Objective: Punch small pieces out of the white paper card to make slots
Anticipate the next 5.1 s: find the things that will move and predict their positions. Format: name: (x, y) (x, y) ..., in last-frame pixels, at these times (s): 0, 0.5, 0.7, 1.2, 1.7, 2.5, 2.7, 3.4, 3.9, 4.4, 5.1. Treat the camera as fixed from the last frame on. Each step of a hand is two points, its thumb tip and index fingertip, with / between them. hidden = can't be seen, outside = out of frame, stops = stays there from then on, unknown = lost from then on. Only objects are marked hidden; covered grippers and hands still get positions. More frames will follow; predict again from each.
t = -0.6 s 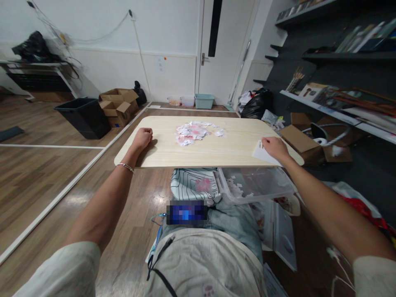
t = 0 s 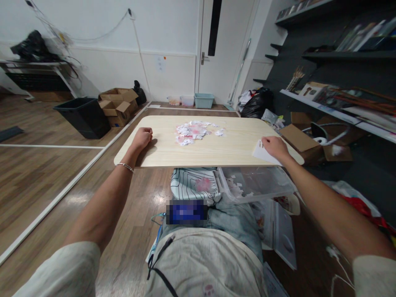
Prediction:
white card: (263, 153) (263, 153) (263, 153) (243, 148) (236, 137) (237, 129) (237, 129) (243, 139) (248, 146) (248, 144) (245, 156)
right hand: (263, 139)/(261, 143) (263, 138)/(261, 144) (263, 138)/(261, 144) (242, 133)/(241, 138) (239, 120)/(238, 124) (238, 111)/(240, 117) (238, 113)/(239, 119) (243, 120)/(243, 128) (245, 126)/(244, 135) (246, 125)/(246, 133) (236, 139)/(236, 148)

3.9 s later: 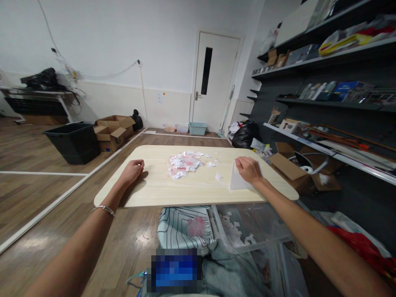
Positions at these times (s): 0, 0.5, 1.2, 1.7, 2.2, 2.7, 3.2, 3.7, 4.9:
white card: (241, 178) (240, 176) (238, 190) (233, 178) (229, 188) (236, 185) (238, 176) (230, 171) (242, 180)
small white paper scraps: (218, 177) (218, 177) (218, 177) (218, 177) (218, 177) (218, 177) (218, 177) (219, 178) (220, 185)
right hand: (235, 159)/(236, 167) (236, 157)/(237, 165) (228, 171)/(229, 180) (233, 163)/(232, 168) (216, 171)/(221, 180) (230, 167)/(229, 174) (240, 161)/(239, 166) (231, 153)/(230, 159) (238, 165)/(238, 170)

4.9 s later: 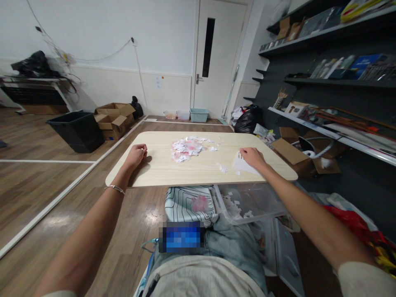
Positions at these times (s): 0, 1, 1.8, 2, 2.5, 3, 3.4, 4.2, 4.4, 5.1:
white card: (243, 163) (239, 168) (235, 164) (237, 165) (237, 161) (234, 164) (235, 162) (237, 168) (237, 166) (239, 175)
right hand: (240, 149)/(239, 154) (234, 153)/(233, 158) (233, 150)/(233, 156) (233, 150)/(233, 157) (235, 146)/(234, 151) (228, 148)/(227, 154) (236, 143)/(235, 148) (230, 149)/(230, 156) (233, 148)/(232, 155) (230, 156)/(231, 162)

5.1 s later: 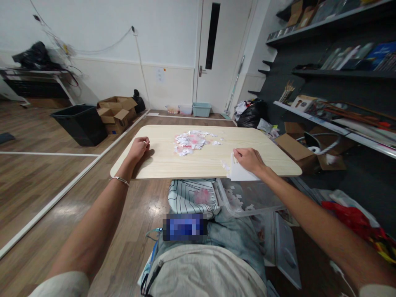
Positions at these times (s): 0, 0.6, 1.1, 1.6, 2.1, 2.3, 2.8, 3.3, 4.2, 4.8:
white card: (242, 169) (239, 165) (239, 162) (238, 160) (238, 162) (238, 162) (241, 166) (242, 162) (244, 167) (244, 169)
right hand: (234, 150)/(234, 157) (232, 148)/(232, 155) (235, 146)/(234, 153) (236, 143)/(235, 149) (232, 144)/(232, 150) (228, 145)/(231, 155) (231, 147)/(234, 157) (235, 142)/(236, 150) (233, 145)/(241, 155) (232, 149)/(240, 158)

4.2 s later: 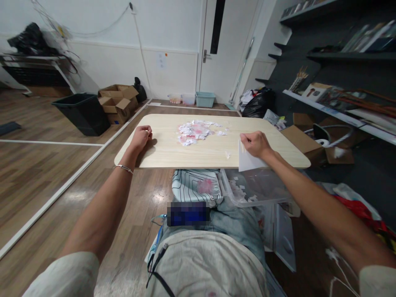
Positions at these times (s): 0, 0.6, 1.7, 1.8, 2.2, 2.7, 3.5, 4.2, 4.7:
white card: (250, 158) (249, 160) (236, 144) (234, 144) (233, 153) (237, 156) (238, 158) (240, 158) (241, 161)
small white paper scraps: (228, 155) (228, 155) (228, 155) (228, 155) (235, 168) hidden hidden hidden hidden
right hand: (239, 135)/(247, 146) (237, 139)/(246, 149) (236, 123)/(235, 129) (233, 124)/(232, 130) (222, 133)/(226, 143) (229, 136)/(230, 145) (227, 140)/(233, 150) (229, 138)/(232, 149) (230, 142)/(232, 150)

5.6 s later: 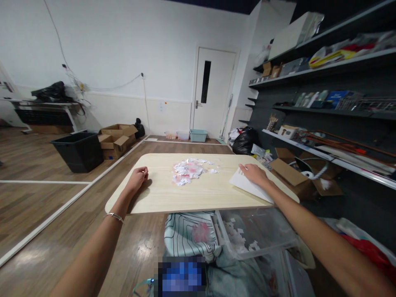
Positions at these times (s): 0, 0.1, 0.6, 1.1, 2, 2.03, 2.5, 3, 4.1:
white card: (249, 183) (249, 179) (229, 167) (225, 169) (245, 172) (245, 172) (251, 180) (249, 186) (247, 188)
small white paper scraps: (213, 171) (213, 171) (213, 171) (216, 177) (225, 181) (226, 181) (227, 185) stops
right hand: (240, 163)/(244, 172) (242, 158)/(246, 165) (220, 156)/(224, 158) (227, 170)/(229, 170) (235, 175)/(238, 172) (236, 176)/(238, 172) (243, 185)/(246, 179) (250, 189)/(253, 189) (249, 191)/(252, 195)

